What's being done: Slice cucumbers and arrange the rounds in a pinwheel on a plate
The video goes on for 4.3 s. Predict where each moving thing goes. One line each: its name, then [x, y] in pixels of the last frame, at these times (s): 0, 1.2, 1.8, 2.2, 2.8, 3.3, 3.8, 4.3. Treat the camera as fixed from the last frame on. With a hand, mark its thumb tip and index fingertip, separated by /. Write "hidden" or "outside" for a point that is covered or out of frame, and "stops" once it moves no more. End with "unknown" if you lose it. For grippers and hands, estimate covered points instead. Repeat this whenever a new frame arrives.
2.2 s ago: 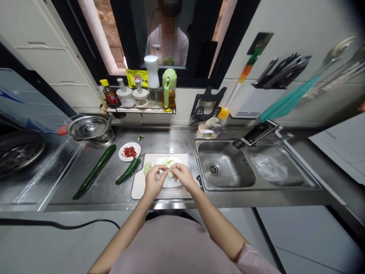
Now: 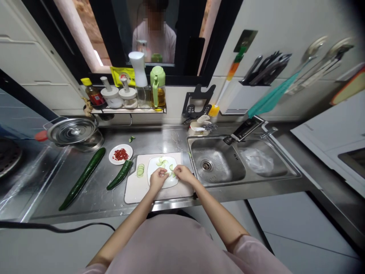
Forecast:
left hand: [168, 173]/[166, 172] [170, 169]/[170, 169] [170, 169]/[171, 169] [171, 168]/[171, 169] [172, 168]/[171, 168] [172, 168]/[172, 168] [147, 173]/[146, 168] [142, 174]/[138, 171]

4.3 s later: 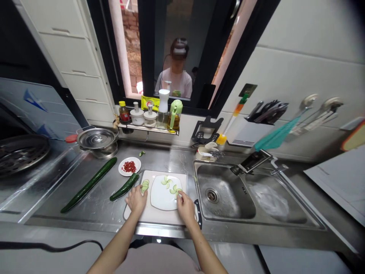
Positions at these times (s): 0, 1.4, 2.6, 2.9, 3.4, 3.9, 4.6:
thin cucumber slice: [144, 189] [166, 183] [168, 184] [168, 186] [170, 189] [167, 196] [164, 199]
left hand: [144, 190]/[142, 187] [162, 183]/[162, 181] [168, 184]/[166, 183] [168, 186]/[168, 185] [169, 190]/[168, 188] [168, 195]/[166, 192] [162, 198]/[164, 192]
right hand: [179, 196]/[177, 191] [167, 187]/[166, 182] [169, 182]/[169, 187] [169, 184]/[170, 188] [171, 188]/[171, 191] [169, 197]/[169, 201] [165, 200]/[167, 204]

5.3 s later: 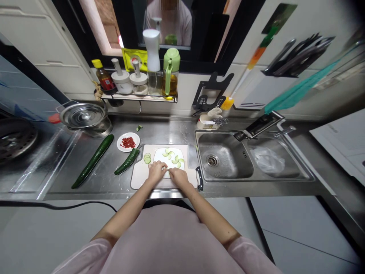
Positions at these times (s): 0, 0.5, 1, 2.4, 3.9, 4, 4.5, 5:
left hand: [166, 168]/[166, 168] [166, 168]/[164, 166] [166, 169]/[164, 166] [165, 168]/[164, 167] [148, 154]/[149, 153] [148, 155]/[150, 154] [147, 154]/[149, 154] [153, 149]/[151, 148]

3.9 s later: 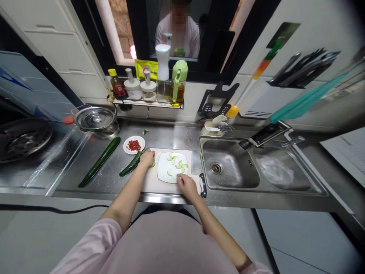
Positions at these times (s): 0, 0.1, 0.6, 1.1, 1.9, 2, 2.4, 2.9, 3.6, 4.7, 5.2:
thin cucumber slice: [152, 158] [152, 158] [153, 158] [156, 155] [172, 161] [172, 161] [172, 161] [174, 160] [177, 163] [172, 161] [170, 169]
left hand: [152, 158]/[154, 157] [152, 159]/[154, 158] [151, 158]/[154, 158] [158, 153]/[156, 152] [174, 162]/[171, 162] [173, 162]/[171, 162] [173, 163]/[172, 164] [173, 161]/[172, 163] [172, 162]/[174, 160] [172, 165]/[170, 157] [167, 171]/[168, 166]
right hand: [179, 177]/[176, 175] [179, 177]/[176, 175] [177, 177]/[175, 175] [176, 172]/[173, 171] [176, 159]/[176, 160] [175, 160]/[175, 161] [173, 160]/[174, 163] [174, 159]/[176, 164] [176, 159]/[177, 162] [173, 164]/[175, 167] [172, 170]/[173, 171]

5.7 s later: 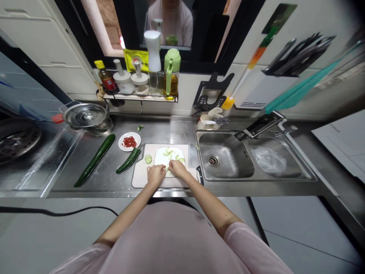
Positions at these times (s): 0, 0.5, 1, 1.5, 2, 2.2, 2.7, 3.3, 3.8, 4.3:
thin cucumber slice: [148, 159] [148, 159] [148, 159] [148, 159] [148, 159] [148, 159] [148, 159] [148, 159] [148, 159] [163, 154]
left hand: [164, 169]/[166, 167] [164, 169]/[164, 169] [167, 167]/[166, 169] [168, 168]/[166, 169] [168, 167]/[166, 169] [161, 163]/[162, 162] [149, 161]/[148, 158] [148, 163]/[145, 160] [149, 159]/[148, 159] [161, 151]/[159, 150]
right hand: [170, 168]/[170, 167] [170, 166]/[171, 166] [173, 168]/[175, 166] [176, 165]/[177, 167] [183, 167]/[183, 169] [178, 171]/[177, 172] [177, 168]/[175, 168] [187, 166]/[184, 166] [185, 166]/[183, 167] [168, 152]/[167, 150]

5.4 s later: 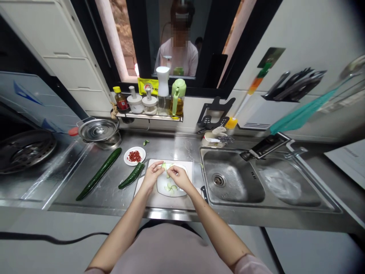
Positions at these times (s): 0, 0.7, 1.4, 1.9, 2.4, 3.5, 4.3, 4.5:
thin cucumber slice: [166, 169] [163, 172] stops
left hand: [165, 168]/[164, 161] [163, 173]/[162, 168] [162, 175]/[162, 170] stops
right hand: [168, 170]/[168, 173] [165, 176]/[165, 178] [166, 177]/[164, 178] [167, 177]/[165, 178] [167, 177]/[166, 178] [166, 181]/[165, 179] [161, 181]/[165, 177] [161, 181]/[166, 177]

